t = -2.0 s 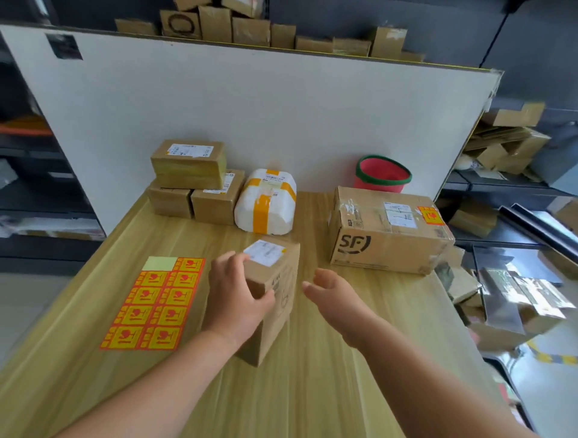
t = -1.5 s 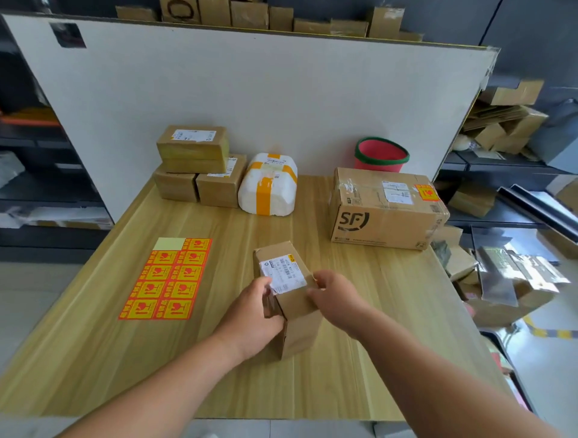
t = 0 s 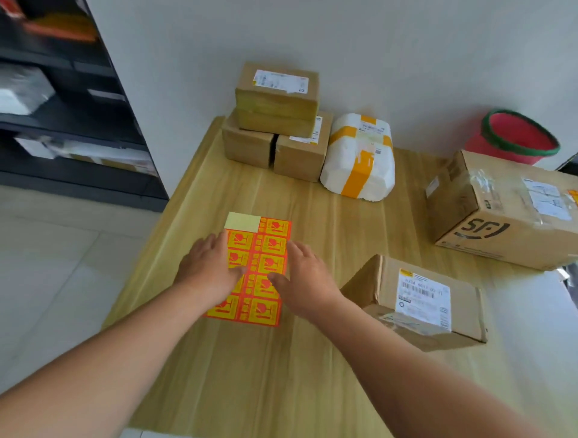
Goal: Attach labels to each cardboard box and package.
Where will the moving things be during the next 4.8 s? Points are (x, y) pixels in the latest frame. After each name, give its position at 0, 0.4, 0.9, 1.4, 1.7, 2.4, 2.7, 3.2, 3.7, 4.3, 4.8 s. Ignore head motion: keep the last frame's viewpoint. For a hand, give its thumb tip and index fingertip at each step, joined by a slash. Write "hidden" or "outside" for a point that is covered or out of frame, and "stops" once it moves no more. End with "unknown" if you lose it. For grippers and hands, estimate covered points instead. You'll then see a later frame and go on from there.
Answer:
sheet of red and yellow fragile stickers: (253, 269) (253, 269) (247, 271) (243, 268) (247, 261) (261, 269) (280, 232) (260, 235) (229, 248) (240, 260) (240, 260)
red and yellow fragile sticker: (275, 227) (275, 227) (268, 224) (258, 219) (263, 205) (297, 184) (316, 171) (294, 199) (282, 220) (308, 214) (362, 229)
red and yellow fragile sticker: (238, 240) (238, 240) (238, 240) (223, 242) (231, 246) (263, 254) hidden hidden hidden hidden hidden
left hand: (246, 260)/(225, 225) (253, 255)/(241, 217) (253, 257)/(240, 220) (233, 213)/(238, 212) (244, 210)/(245, 211) (280, 201)/(289, 199) (280, 197)/(292, 191) (235, 217)/(245, 212) (208, 239)/(213, 233) (294, 235)/(294, 213) (356, 211)/(355, 215)
right hand: (267, 270)/(285, 236) (271, 234)/(289, 214) (266, 238)/(281, 219) (273, 234)/(269, 205) (253, 214)/(261, 204) (293, 191)/(286, 192) (315, 186)/(307, 196) (316, 201)/(308, 210) (301, 215)/(290, 218) (323, 217)/(313, 215) (386, 210)/(380, 206)

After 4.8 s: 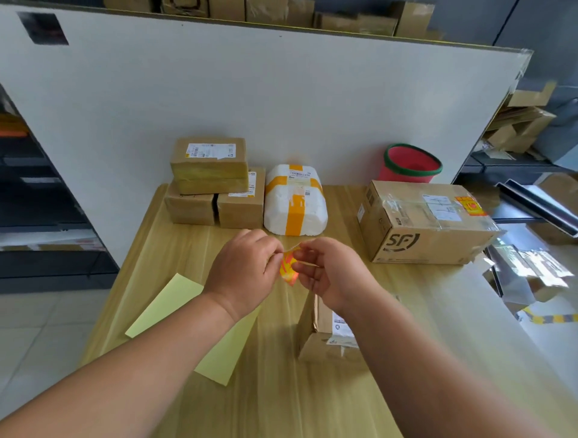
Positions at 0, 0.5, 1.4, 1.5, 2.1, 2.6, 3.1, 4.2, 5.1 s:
red and yellow fragile sticker: (289, 267) (363, 271) (387, 304) (386, 307) (385, 314) stops
left hand: (279, 254)/(279, 257) (346, 248)/(358, 255) (387, 336)/(369, 274) (385, 346)/(370, 277) (386, 342)/(371, 276) (386, 340)/(371, 276) (387, 340)/(371, 275) (390, 321)/(380, 280) (369, 336)/(348, 275)
right hand: (305, 248)/(298, 245) (378, 260)/(378, 264) (403, 297)/(404, 301) (402, 300)/(402, 304) (401, 303)/(403, 309) (402, 303)/(400, 309) (393, 303)/(403, 296) (394, 322)/(389, 287) (365, 330)/(376, 288)

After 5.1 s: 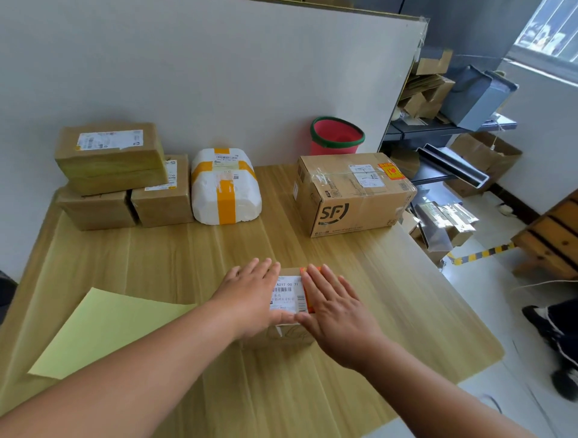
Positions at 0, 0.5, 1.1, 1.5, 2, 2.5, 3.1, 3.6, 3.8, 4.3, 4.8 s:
narrow cardboard box with shipping label: (284, 305) (286, 304) (287, 215) (297, 120) (297, 123) (290, 147) stops
red and yellow fragile sticker: (316, 287) (316, 287) (315, 201) (327, 104) (319, 107) (308, 127) stops
white foam package with orange tape: (226, 186) (226, 186) (226, 186) (226, 186) (226, 186) (226, 186) (226, 186) (226, 182) (229, 185) (246, 220) (252, 271)
left hand: (300, 313)/(278, 256) (297, 312)/(279, 253) (280, 234)/(259, 182) (295, 129)/(279, 79) (296, 126)/(282, 86) (280, 135)/(272, 111) (253, 146)/(237, 127) (220, 190)/(202, 181) (223, 195)/(204, 183) (240, 245)/(220, 224) (222, 305)/(201, 275)
right hand: (295, 308)/(304, 264) (307, 326)/(321, 280) (306, 223)/(325, 174) (320, 120)/(332, 78) (316, 118)/(319, 98) (307, 134)/(310, 127) (276, 139)/(280, 123) (239, 209)/(255, 186) (242, 207)/(257, 190) (263, 256)/(278, 232) (263, 315)/(291, 266)

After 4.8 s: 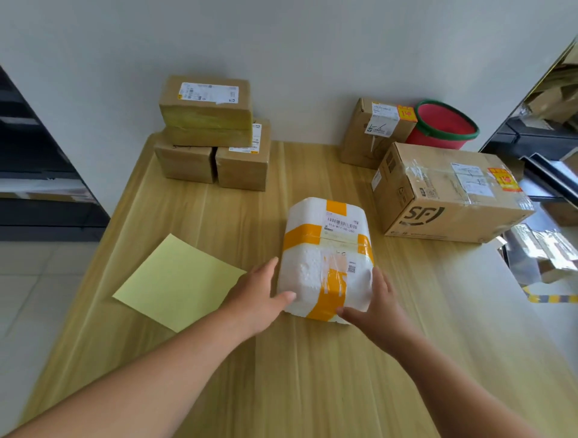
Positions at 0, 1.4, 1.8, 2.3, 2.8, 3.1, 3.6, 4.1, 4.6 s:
sheet of red and yellow fragile stickers: (179, 284) (217, 279) (217, 271) (205, 288) (199, 296) (194, 300) (197, 276) (197, 298) (206, 292)
red and yellow fragile sticker: hidden (184, 287) (199, 231) (198, 248) (205, 250) (204, 249) (230, 212) (260, 214) (243, 222)
left hand: (294, 288)/(275, 250) (174, 279)/(174, 267) (175, 264)/(176, 249) (198, 228)/(190, 220) (202, 232)/(210, 226) (200, 231)/(208, 226) (175, 233)/(179, 224) (171, 269)/(174, 259) (235, 233)/(234, 220)
right hand: (333, 309)/(369, 264) (224, 249)/(220, 246) (247, 203)/(255, 164) (192, 218)/(196, 204) (214, 211)/(211, 216) (213, 213)/(208, 221) (255, 200)/(244, 207) (281, 203)/(271, 210) (260, 212)/(252, 220)

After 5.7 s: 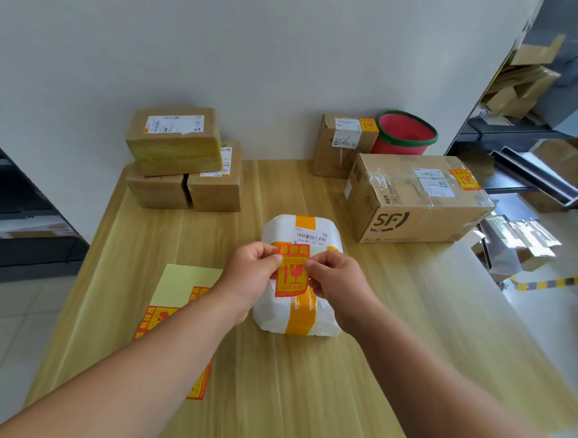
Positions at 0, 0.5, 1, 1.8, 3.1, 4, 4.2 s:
red and yellow fragile sticker: (291, 269) (315, 274) (304, 280) (305, 285) (305, 285) (305, 258) (309, 223)
white foam package with orange tape: (300, 275) (300, 275) (300, 275) (300, 275) (300, 275) (301, 245) (304, 214)
left hand: (279, 253)/(285, 253) (288, 281)/(289, 260) (285, 289)/(282, 267) (287, 290)/(283, 268) (297, 310)/(298, 294) (307, 292)/(274, 254) (312, 253)/(282, 222)
right hand: (306, 262)/(306, 268) (328, 268)/(327, 273) (317, 273)/(315, 278) (314, 276)/(322, 271) (317, 308)/(312, 286) (313, 293)/(342, 242) (319, 256)/(340, 212)

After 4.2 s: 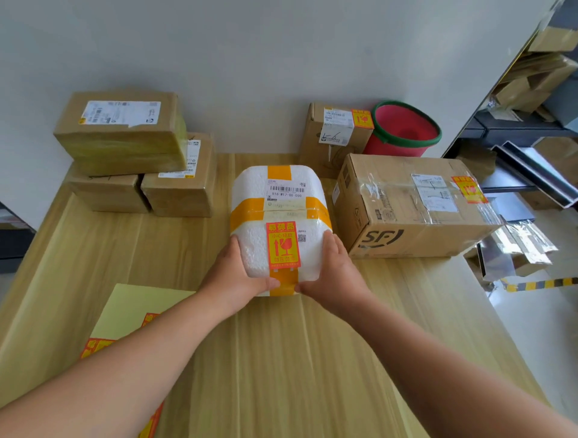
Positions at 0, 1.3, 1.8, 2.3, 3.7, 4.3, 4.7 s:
red and yellow fragile sticker: (283, 245) hidden (301, 205) stops
white foam package with orange tape: (280, 228) (297, 201) stops
cardboard box wrapped in yellowish tape: (123, 132) (123, 132) (123, 132) (124, 127) (248, 337) (300, 359) (302, 353)
left hand: (283, 285)/(252, 240) (243, 216)/(212, 177) (117, 169)/(72, 129) (94, 127)/(63, 123) (190, 352)/(173, 353) (263, 381)/(241, 373) (270, 375)/(240, 334)
right hand: (293, 286)/(321, 230) (270, 219)/(289, 179) (177, 171)/(201, 139) (147, 133)/(160, 126) (295, 356)/(315, 343) (347, 353)/(380, 318) (336, 382)/(362, 342)

